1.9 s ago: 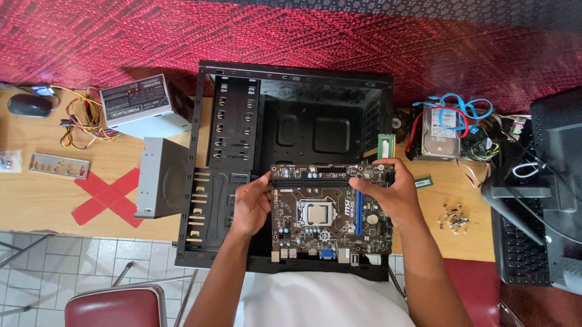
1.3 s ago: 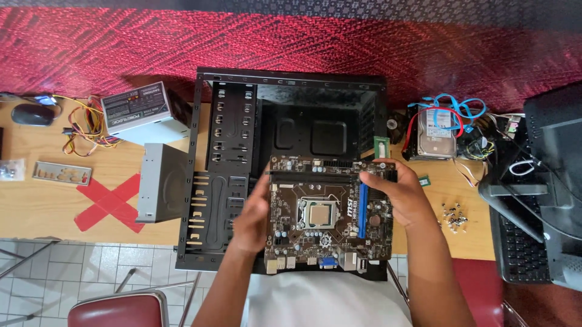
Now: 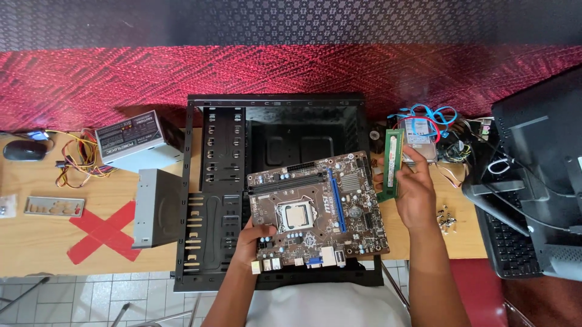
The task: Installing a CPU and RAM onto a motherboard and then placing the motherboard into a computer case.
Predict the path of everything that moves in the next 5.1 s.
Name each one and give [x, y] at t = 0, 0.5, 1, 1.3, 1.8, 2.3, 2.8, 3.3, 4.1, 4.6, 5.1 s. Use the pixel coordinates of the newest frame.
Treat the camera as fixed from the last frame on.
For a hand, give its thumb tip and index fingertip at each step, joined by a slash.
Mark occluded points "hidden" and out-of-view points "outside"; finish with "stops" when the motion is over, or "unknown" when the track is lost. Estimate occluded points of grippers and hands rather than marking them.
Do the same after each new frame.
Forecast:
green RAM stick: [393, 162] [400, 161] [448, 167] [446, 176] [392, 181] [309, 172] [284, 181] stops
left hand: [271, 228]/[269, 207] [273, 230]/[270, 204] [277, 230]/[277, 207] [278, 230]/[277, 208] [282, 233]/[272, 204] [282, 234]/[275, 204] [281, 235]/[275, 204] [290, 231]/[284, 201] [282, 229]/[283, 207] [280, 231]/[282, 208] [288, 237]/[284, 200]
right hand: [398, 173]/[403, 147] [410, 178]/[404, 152] [444, 172]/[436, 164] [457, 172]/[441, 176] [392, 182]/[380, 171] [320, 173]/[307, 166] [288, 179]/[285, 180] [286, 182]/[281, 181] [288, 185]/[279, 180] [287, 183]/[278, 183] [286, 180]/[281, 183]

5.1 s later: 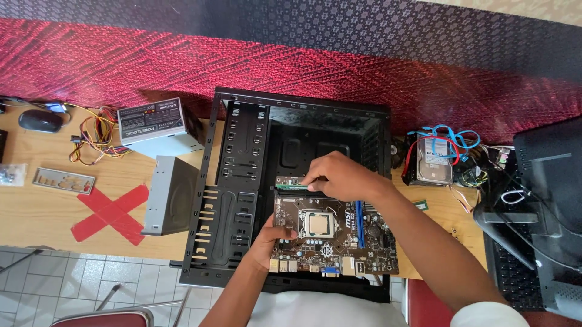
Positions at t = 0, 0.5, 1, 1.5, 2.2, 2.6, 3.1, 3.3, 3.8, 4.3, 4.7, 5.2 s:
brown MSI motherboard: [334, 225] [334, 225] [334, 227] [353, 244] [367, 266] [353, 271] [364, 261] [372, 258] [390, 261] [382, 250] [387, 251] [381, 243]
green RAM stick: [308, 187] [309, 187] [315, 188] [336, 207] [345, 248] [324, 270] [333, 272] [339, 269] [355, 274] [347, 268] [352, 270] [349, 256]
left hand: [303, 241]/[301, 203] [295, 234]/[299, 209] [293, 231]/[292, 208] [317, 245]/[298, 208] [297, 263]/[285, 202] [271, 284]/[270, 223] [280, 293]/[275, 234] [289, 286]/[284, 230] [313, 319]/[305, 220] [314, 291]/[301, 235] [317, 299]/[307, 229] [322, 267]/[306, 221]
right hand: [309, 184]/[303, 186] [310, 189]/[303, 183] [373, 198]/[397, 171] [390, 213]/[413, 188] [407, 266]/[485, 221] [395, 289]/[495, 241] [403, 290]/[510, 236] [409, 283]/[512, 234] [424, 281]/[527, 236] [416, 281]/[516, 226] [409, 279]/[507, 213] [398, 268]/[485, 218]

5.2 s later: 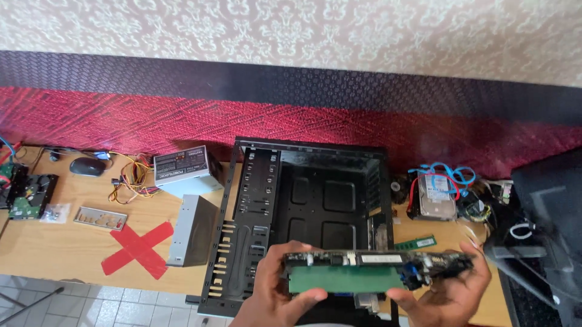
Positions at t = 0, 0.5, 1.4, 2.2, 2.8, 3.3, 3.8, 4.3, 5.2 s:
brown MSI motherboard: [373, 267] [363, 269] [365, 270] [341, 273] [342, 304] [342, 301] [343, 305] [346, 312] [365, 299]
green RAM stick: [346, 279] [337, 273] [335, 285] [331, 229] [319, 257] [323, 257] [321, 260] [324, 280] [336, 322]
left hand: [320, 285]/[308, 248] [313, 279]/[304, 242] [320, 304]/[300, 253] [302, 220]/[296, 206] [282, 248]/[296, 245] [281, 248]/[285, 257] [284, 254]/[280, 264] [284, 279]/[286, 264] outside/[303, 289]
right hand: [392, 292]/[467, 245] [383, 283]/[446, 247] [384, 300]/[455, 246] [386, 240]/[408, 215] [370, 255]/[371, 253] [368, 249]/[380, 245] [361, 258]/[385, 247] [375, 286]/[405, 253] outside/[441, 278]

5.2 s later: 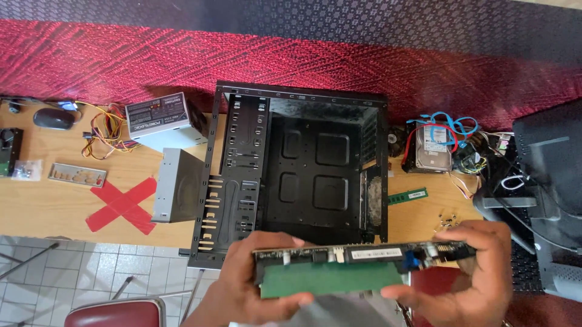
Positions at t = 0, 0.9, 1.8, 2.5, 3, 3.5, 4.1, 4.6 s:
brown MSI motherboard: [362, 256] [355, 237] [350, 232] [362, 222] [360, 221] [366, 226] [364, 221] [363, 219]
green RAM stick: [331, 280] [327, 248] [327, 242] [331, 234] [329, 231] [336, 239] [336, 237] [334, 233]
left hand: [307, 300]/[295, 248] [350, 263]/[314, 221] [342, 258]/[315, 218] [329, 253]/[288, 199] [312, 247]/[290, 200] [300, 256]/[294, 209] [296, 255]/[289, 199] [293, 246]/[291, 197]
right hand: [385, 296]/[443, 234] [362, 266]/[413, 232] [356, 257]/[411, 229] [376, 254]/[427, 216] [372, 252]/[423, 214] [384, 257]/[433, 217] [386, 256]/[429, 212] [385, 250]/[425, 212]

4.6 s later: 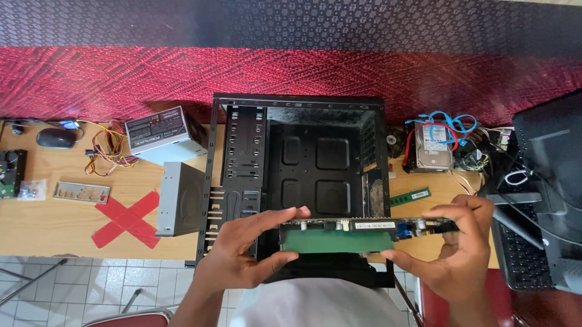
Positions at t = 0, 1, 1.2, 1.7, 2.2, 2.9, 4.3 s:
brown MSI motherboard: [366, 226] [349, 247] [349, 257] [350, 257] [350, 257] [348, 255] [293, 219]
green RAM stick: [337, 242] [328, 203] [327, 215] [330, 215] [329, 217] [328, 216] [267, 189]
left hand: [297, 257]/[292, 209] [295, 205]/[291, 183] [292, 212]/[290, 199] [284, 220]/[283, 198] [283, 223]/[282, 201] [276, 225]/[277, 197] [260, 236]/[257, 219]
right hand: [390, 255]/[428, 216] [364, 204]/[381, 187] [357, 212]/[371, 203] [379, 218]/[378, 195] [371, 221]/[378, 198] [376, 221]/[381, 194] [391, 241]/[396, 249]

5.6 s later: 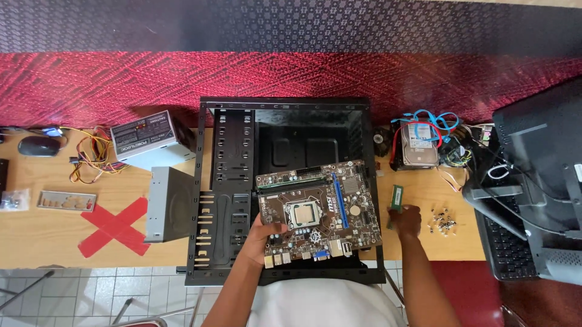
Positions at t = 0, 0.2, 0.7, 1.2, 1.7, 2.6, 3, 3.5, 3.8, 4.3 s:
brown MSI motherboard: [317, 213] [320, 215] [322, 220] [320, 217] [322, 217] [323, 222] [322, 226] stops
green RAM stick: [396, 203] [392, 205] [418, 169] [326, 190] [266, 188] [300, 175] [280, 179] [259, 183] [257, 182] [263, 183]
left hand: [286, 234]/[278, 206] [288, 234]/[281, 206] [298, 228]/[279, 205] [287, 221]/[283, 206] [286, 222]/[287, 211] [286, 224]/[280, 206] [281, 227]/[288, 205] stops
right hand: [388, 212]/[400, 209] [388, 212]/[398, 210] [425, 174]/[437, 165] [363, 187]/[367, 177] [305, 175]/[299, 172] [330, 166]/[325, 164] [305, 171]/[300, 170] [299, 183]/[296, 183] stops

